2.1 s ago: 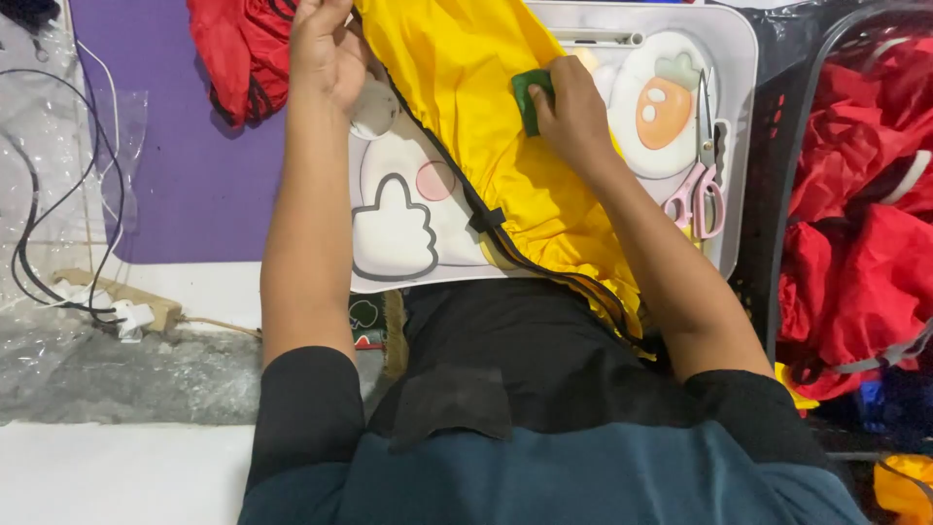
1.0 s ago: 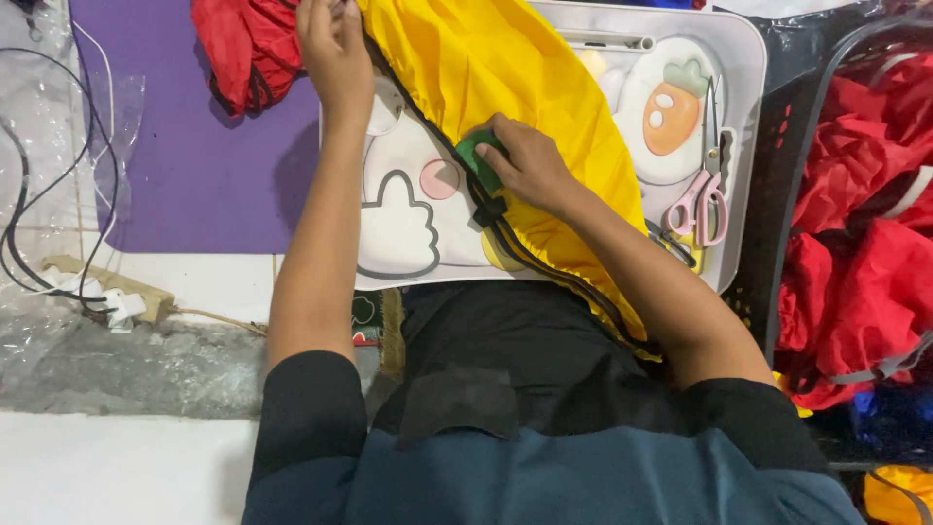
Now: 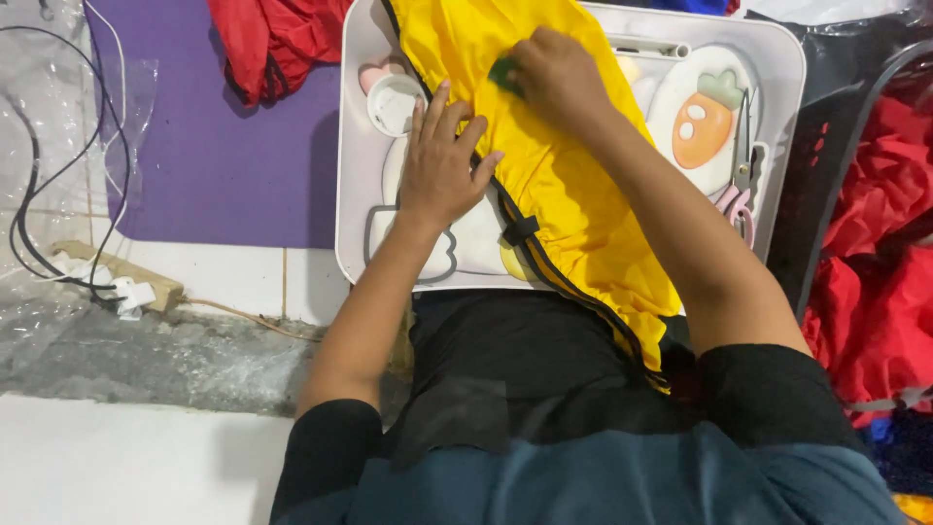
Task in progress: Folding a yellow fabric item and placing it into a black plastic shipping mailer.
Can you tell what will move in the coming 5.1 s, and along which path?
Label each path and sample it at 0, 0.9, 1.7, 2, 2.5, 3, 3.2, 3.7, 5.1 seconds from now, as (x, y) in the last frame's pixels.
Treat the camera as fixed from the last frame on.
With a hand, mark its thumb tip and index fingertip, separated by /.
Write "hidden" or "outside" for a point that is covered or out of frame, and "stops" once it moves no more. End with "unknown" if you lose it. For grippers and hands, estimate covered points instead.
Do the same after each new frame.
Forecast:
yellow fabric cover with black trim: (547, 160) (547, 113) (550, 118) (541, 114) (523, 126) (436, 119) (436, 119) (429, 127) (570, 152)
green sponge: (509, 74) outside (606, 12) (643, 86) (665, 179) (659, 112) (679, 104) (693, 117) (693, 117)
left hand: (501, 152)/(486, 123) (500, 148)/(502, 123) (485, 137)/(484, 109) (472, 128)/(470, 106) outside (188, 12)/(181, 16) (188, 35)/(169, 32) (176, 97)/(155, 84) (399, 268)/(388, 204)
right hand: (513, 73)/(514, 57) outside (613, 5)/outside (654, 90)/(664, 81) (675, 172)/(685, 170) (672, 110)/(674, 107) (688, 109)/(715, 79) (624, 300)/(622, 288) outside

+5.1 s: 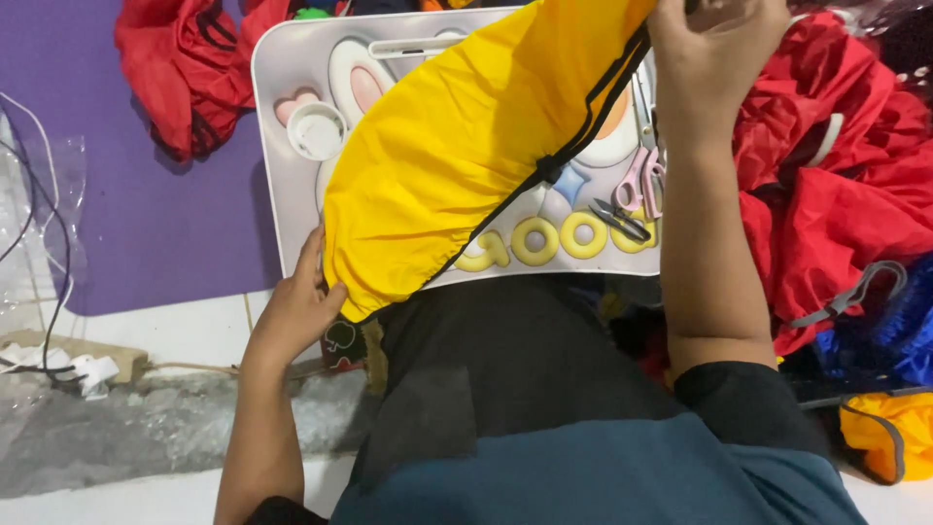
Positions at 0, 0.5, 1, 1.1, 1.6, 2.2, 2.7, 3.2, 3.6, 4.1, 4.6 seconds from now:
yellow fabric cover with black trim: (474, 139) (471, 127) (478, 111) (476, 111) (447, 156) (428, 175) (446, 175) (448, 167) (454, 156) (444, 157) (459, 155)
green sponge: (590, 92) (590, 92) (590, 92) (590, 92) (590, 92) (590, 92) (590, 92) (590, 92) (576, 85) (473, 118) (518, 35)
left hand: (346, 280)/(326, 223) (449, 230)/(459, 189) (532, 196)/(532, 152) (533, 194)/(531, 153) (393, 180)/(418, 159) (373, 224)/(377, 190) (381, 251)/(366, 211) (395, 233)/(386, 214) (482, 234)/(478, 192) (498, 236)/(503, 190) (498, 236)/(504, 190)

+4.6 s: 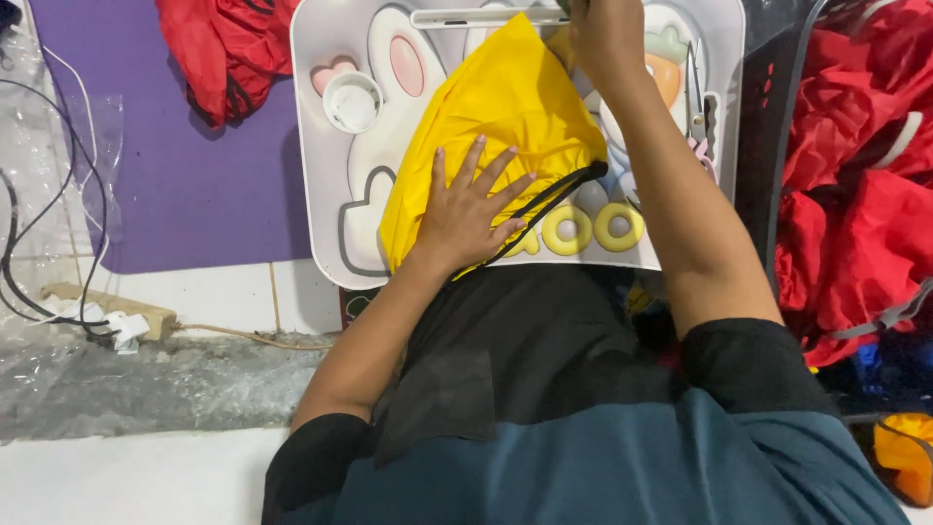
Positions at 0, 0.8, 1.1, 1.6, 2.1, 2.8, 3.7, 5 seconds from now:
yellow fabric cover with black trim: (493, 134) (464, 137) (465, 166) (465, 151) (455, 143) (452, 136) (460, 135) (454, 125)
green sponge: (566, 7) (596, 69) (490, 125) (494, 36) (537, 70) (603, 122) (611, 130) (611, 130)
left hand: (527, 222)/(536, 174) (508, 197)/(505, 150) (448, 158)/(440, 115) (439, 160)/(421, 113) (431, 158)/(411, 116) (404, 242)/(425, 214) (456, 238)/(457, 212) (421, 207)/(427, 165)
right hand: (551, 15)/(546, 4) (605, 87)/(602, 82) (519, 125)/(518, 122) (503, 52)/(488, 48) unknown

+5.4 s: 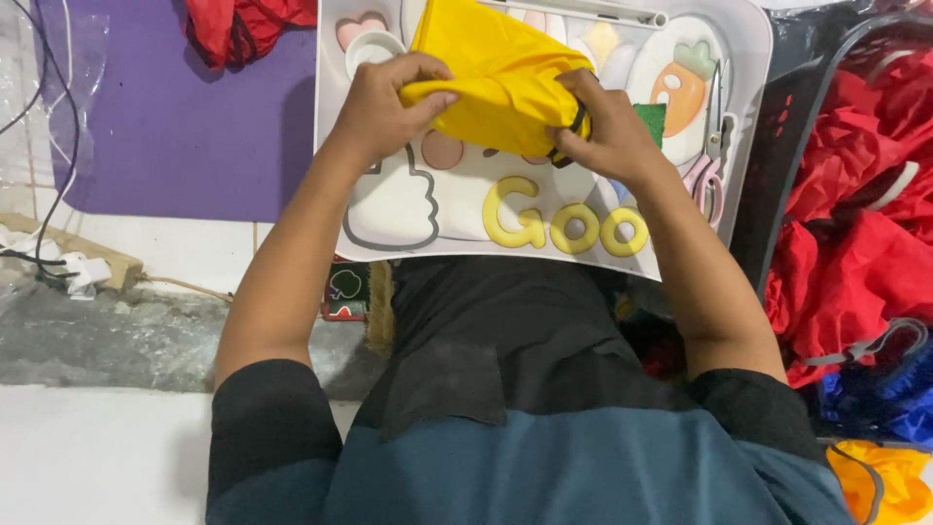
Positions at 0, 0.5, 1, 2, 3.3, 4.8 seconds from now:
yellow fabric cover with black trim: (496, 80) (499, 56) (494, 68) (473, 94) (476, 126) (488, 103)
left hand: (452, 97)/(451, 77) outside unknown
right hand: (550, 133)/(553, 91) (563, 65)/(575, 54) (525, 119)/(553, 131) (511, 51)/(548, 27) (497, 92)/(506, 33) (499, 156)/(511, 128)

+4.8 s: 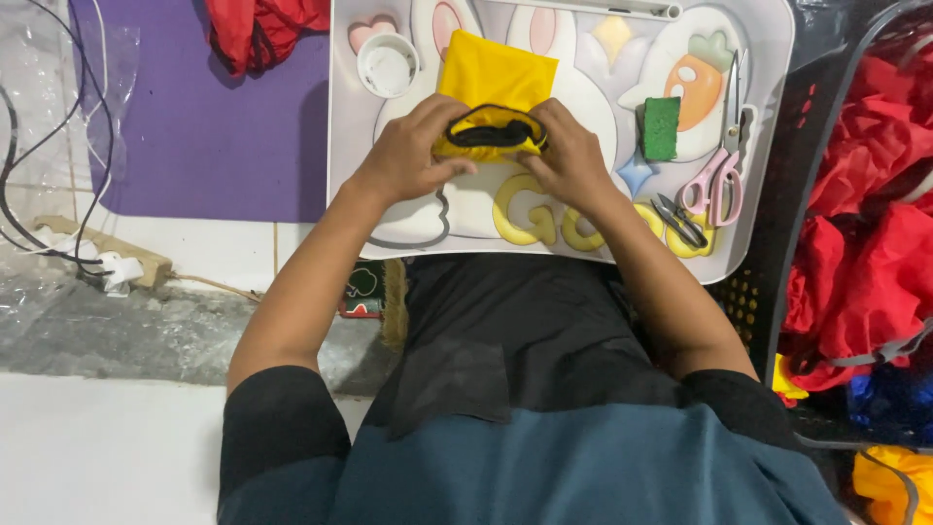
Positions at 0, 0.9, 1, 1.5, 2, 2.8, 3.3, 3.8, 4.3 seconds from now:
yellow fabric cover with black trim: (496, 99) (499, 94) (499, 90) (510, 80) (499, 120) (497, 121) (507, 106) (511, 88) (510, 95)
left hand: (478, 165)/(471, 112) (480, 75)/(460, 70) (478, 74)/(457, 68) (472, 77)/(467, 48) (476, 85)/(453, 74) (523, 127)/(526, 79) (528, 122)/(549, 80) (530, 116)/(540, 67) (534, 120)/(531, 87)
right hand: (508, 152)/(519, 124) (501, 161)/(520, 90) (507, 144)/(521, 87) (537, 92)/(550, 47) (526, 123)/(547, 77) (524, 127)/(520, 85) (566, 84)/(564, 67) unknown

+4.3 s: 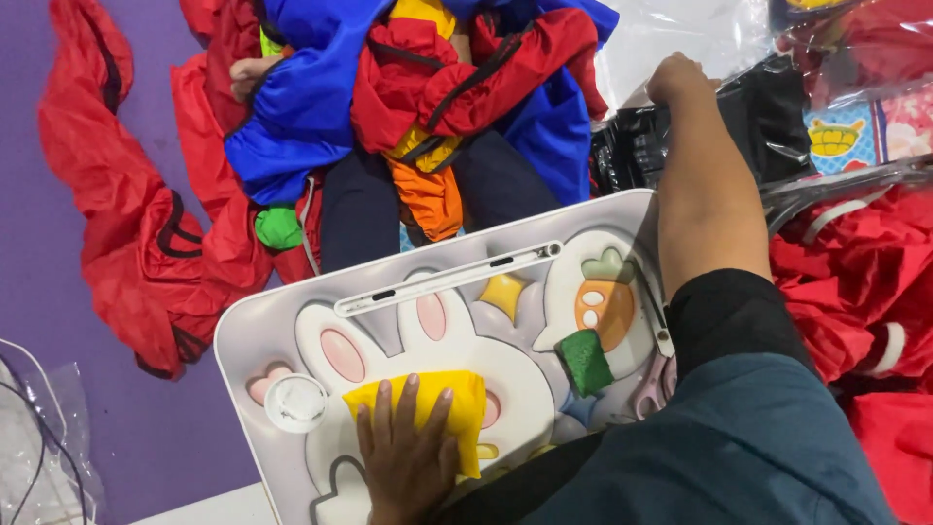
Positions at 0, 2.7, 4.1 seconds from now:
yellow fabric cover with black trim: (423, 419) (438, 483) (518, 465)
clear plastic bag: (674, 44) outside outside
left hand: (455, 435)/(441, 396) (398, 506)/(415, 467) (445, 488)/(440, 451)

